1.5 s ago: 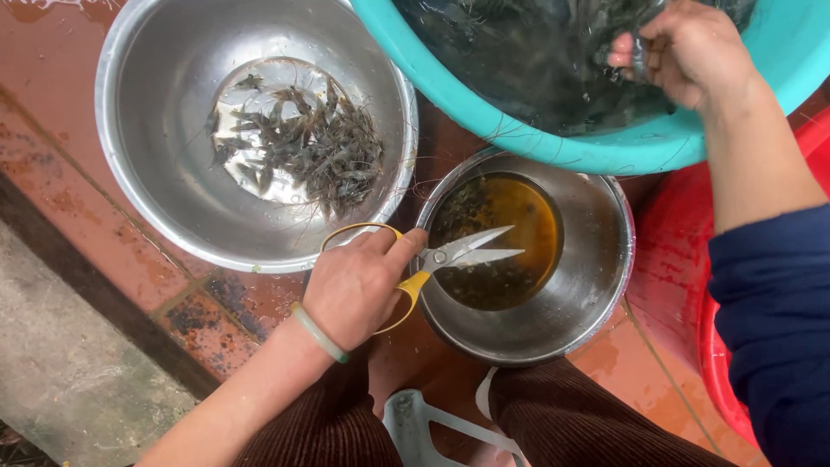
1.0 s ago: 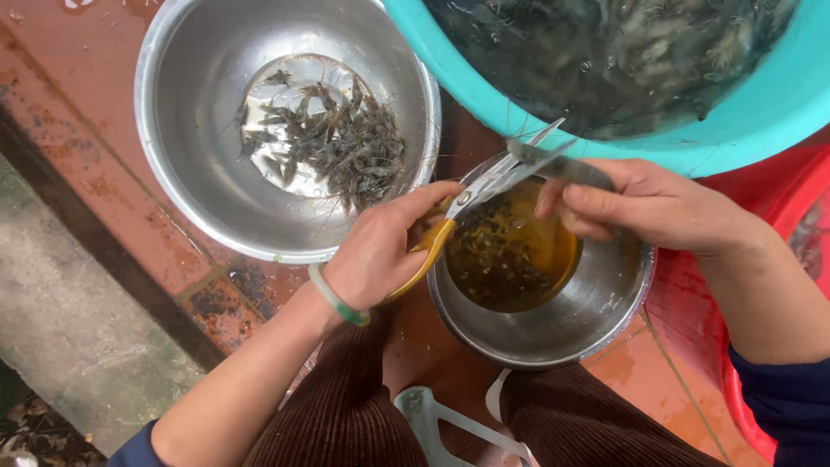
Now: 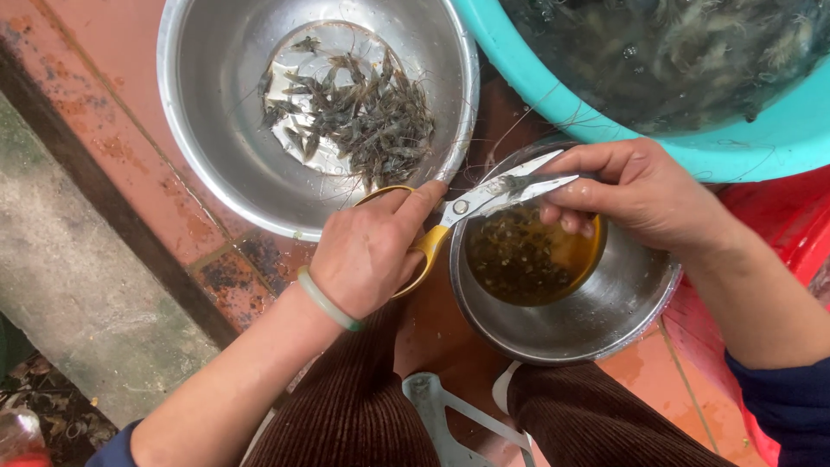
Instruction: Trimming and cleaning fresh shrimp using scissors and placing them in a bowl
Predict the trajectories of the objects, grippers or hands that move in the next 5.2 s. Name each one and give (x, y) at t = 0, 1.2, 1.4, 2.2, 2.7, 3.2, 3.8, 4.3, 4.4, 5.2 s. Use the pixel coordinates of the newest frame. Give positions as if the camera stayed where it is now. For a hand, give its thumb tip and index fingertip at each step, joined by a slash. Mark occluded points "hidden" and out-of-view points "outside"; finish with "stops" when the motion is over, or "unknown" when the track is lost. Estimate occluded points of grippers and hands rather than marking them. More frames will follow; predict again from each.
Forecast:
yellow-handled scissors: (456, 210) (498, 222) (515, 240) (489, 260) (491, 249) (498, 225) (474, 212) (423, 222) (411, 226) (485, 211)
grey raw shrimp: (538, 183) (593, 204) (603, 203) hidden hidden hidden hidden hidden hidden hidden
grey raw shrimp: hidden hidden hidden hidden outside (596, 197) (549, 188) (515, 165) (499, 166) (566, 173)
left hand: (409, 247)/(436, 181) (466, 250)/(476, 214) (496, 274)/(513, 239) (439, 264)/(480, 230) (443, 270)/(483, 218) (461, 252)/(496, 202) (427, 248)/(461, 184) (395, 250)/(398, 234) (397, 252)/(399, 241) (448, 253)/(461, 200)
right hand: (553, 193)/(531, 183) (594, 203)/(592, 175) (598, 218)/(604, 191) (741, 64)/(717, 38) outside (570, 234)/(559, 231) (554, 205)/(538, 185) (498, 188)/(482, 177) (479, 186)/(469, 181) (572, 188)/(568, 162)

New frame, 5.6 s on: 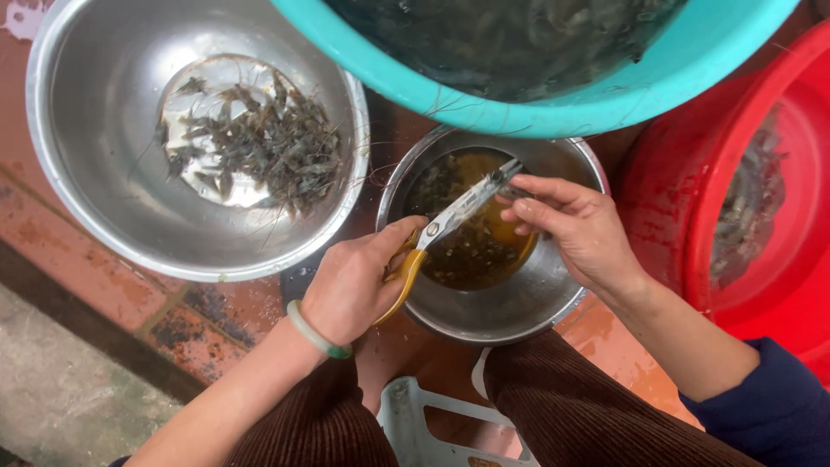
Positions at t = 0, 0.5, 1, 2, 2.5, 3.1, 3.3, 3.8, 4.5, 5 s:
yellow-handled scissors: (431, 232) (469, 235) (491, 256) (402, 284) (405, 281) (408, 226) (398, 204) (450, 257) (356, 198) (380, 222)
grey raw shrimp: (511, 185) (508, 243) (586, 231) (712, 211) hidden hidden hidden hidden hidden hidden
grey raw shrimp: hidden hidden hidden hidden hidden hidden hidden hidden (549, 39) (451, 171)
left hand: (406, 266)/(425, 219) (433, 270)/(457, 214) (455, 275)/(478, 235) (383, 265)/(392, 261) (360, 274)/(386, 256) (422, 256)/(428, 238) (422, 254)/(428, 229) (406, 258)/(435, 230) (365, 224)/(354, 192) (373, 246)/(377, 215)
right hand: (520, 208)/(520, 178) (515, 247)/(514, 225) (479, 278)/(471, 262) (716, 233)/(709, 224) (697, 246)/(702, 234) (542, 10)/(537, 18) (523, 93)/(498, 114) (540, 13)/(539, 21) (542, 4)/(507, 25) (453, 194)/(428, 133)

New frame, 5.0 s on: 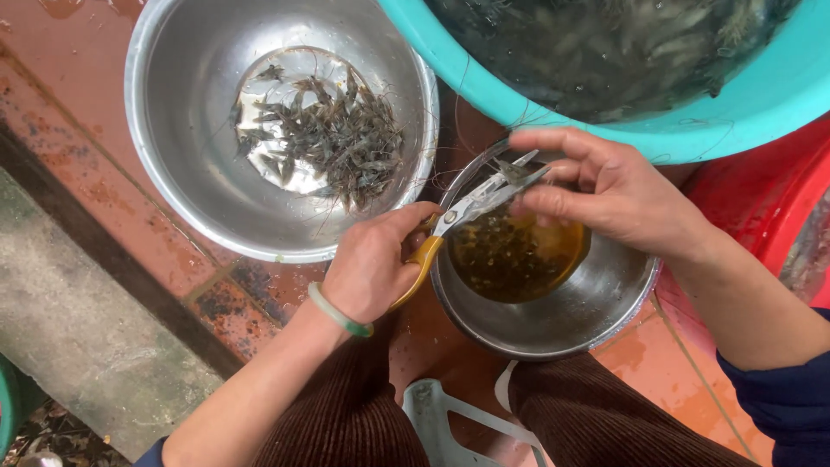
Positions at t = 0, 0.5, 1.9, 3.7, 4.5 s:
yellow-handled scissors: (446, 221) (422, 233) (463, 231) (470, 254) (445, 188)
grey raw shrimp: (529, 179) (487, 202) (553, 205) hidden hidden
left hand: (435, 243)/(444, 214) (386, 260)/(400, 219) (427, 269)/(432, 211) (430, 256)/(455, 228) (438, 216)/(450, 175)
right hand: (530, 202)/(509, 140) (503, 215)/(487, 197) (542, 213)/(547, 185) outside (628, 85)/(600, 96)

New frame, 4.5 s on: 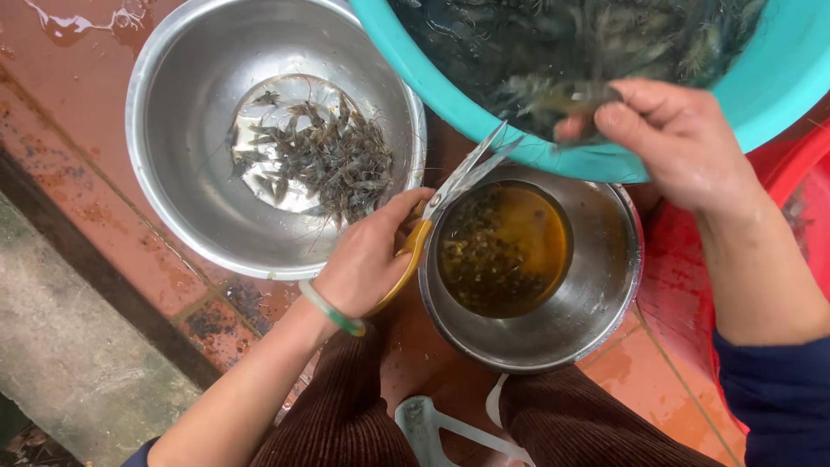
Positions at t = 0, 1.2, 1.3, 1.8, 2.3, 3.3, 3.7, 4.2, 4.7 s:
yellow-handled scissors: (432, 208) (343, 251) (337, 258) (381, 236) (455, 242) (442, 274) (429, 266) (448, 225) (439, 232)
grey raw shrimp: (577, 100) (403, 194) (391, 196) (433, 192) (519, 202) hidden hidden hidden hidden
grey raw shrimp: hidden hidden hidden hidden hidden hidden hidden (581, 149) (508, 200)
left hand: (426, 234)/(436, 196) (316, 284)/(318, 268) (318, 287)/(315, 286) (361, 279)/(359, 226) (430, 283)/(432, 238) (398, 294)/(422, 252) (391, 295)/(409, 250) (427, 256)/(445, 207) (396, 271)/(423, 209)
right hand: (594, 115)/(570, 124) (406, 208)/(393, 203) (390, 210)/(380, 208) (443, 196)/(433, 176) (525, 214)/(525, 191) (781, 179)/(766, 157) (559, 109)/(547, 88) (591, 170)/(578, 188) (520, 214)/(501, 200)

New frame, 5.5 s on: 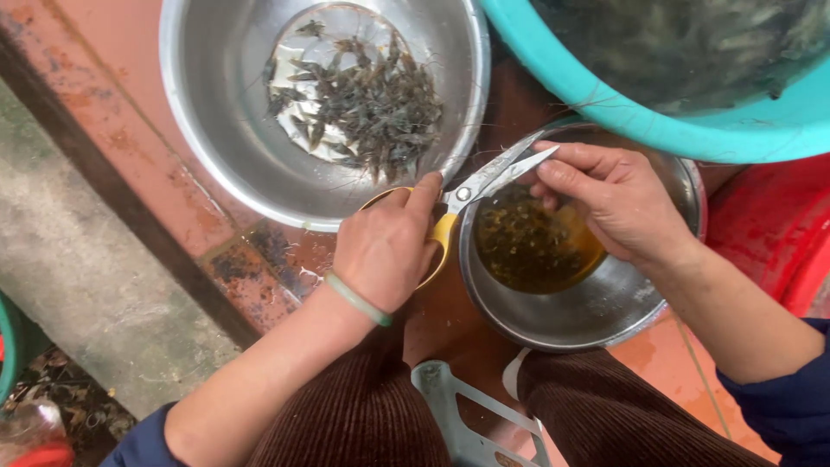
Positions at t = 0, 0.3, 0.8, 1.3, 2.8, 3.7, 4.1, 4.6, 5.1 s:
yellow-handled scissors: (459, 197) (491, 207) (538, 242) (513, 244) (513, 188) (478, 184) (452, 207) (414, 205) (451, 190)
grey raw shrimp: (533, 158) (581, 170) (613, 202) hidden hidden hidden hidden hidden hidden
grey raw shrimp: hidden hidden hidden hidden (672, 77) (582, 147) (563, 160) (499, 142) (523, 151)
left hand: (429, 242)/(434, 173) (439, 231)/(464, 185) (515, 277)/(536, 246) (464, 245)/(503, 216) (513, 220)/(535, 199) (434, 225)/(456, 149) (406, 242)/(435, 187) (388, 240)/(395, 206) (425, 234)/(424, 175)
right hand: (543, 170)/(529, 154) (584, 177)/(574, 150) (620, 220)/(622, 190) unknown

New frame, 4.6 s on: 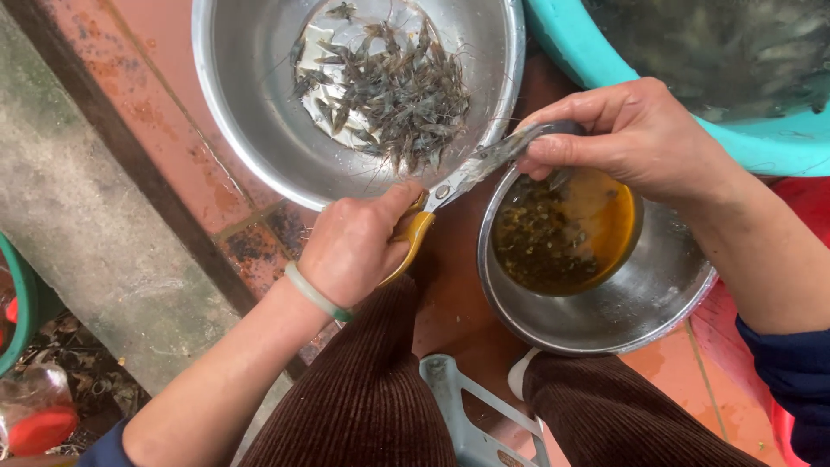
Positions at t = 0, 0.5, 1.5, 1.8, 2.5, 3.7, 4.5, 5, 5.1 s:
yellow-handled scissors: (438, 195) (475, 183) (545, 254) (532, 239) (531, 215) (522, 199) (484, 198) (421, 174) (471, 186)
grey raw shrimp: (534, 135) (555, 147) (712, 228) hidden hidden hidden hidden hidden hidden
grey raw shrimp: hidden hidden hidden hidden outside (658, 155) (586, 167) (535, 149) (562, 148)
left hand: (410, 228)/(419, 194) (446, 225)/(449, 166) (510, 275)/(541, 228) (479, 251)/(524, 207) (484, 242)/(524, 193) (478, 236)/(520, 183) (439, 228)/(469, 170) (425, 206)/(431, 174) (446, 220)/(452, 168)
right hand: (528, 155)/(512, 141) (566, 156)/(551, 135) (726, 257)/(734, 225) outside outside (635, 175)/(653, 147) (586, 190)/(575, 162) (546, 157)/(529, 137) (567, 163)/(555, 138)

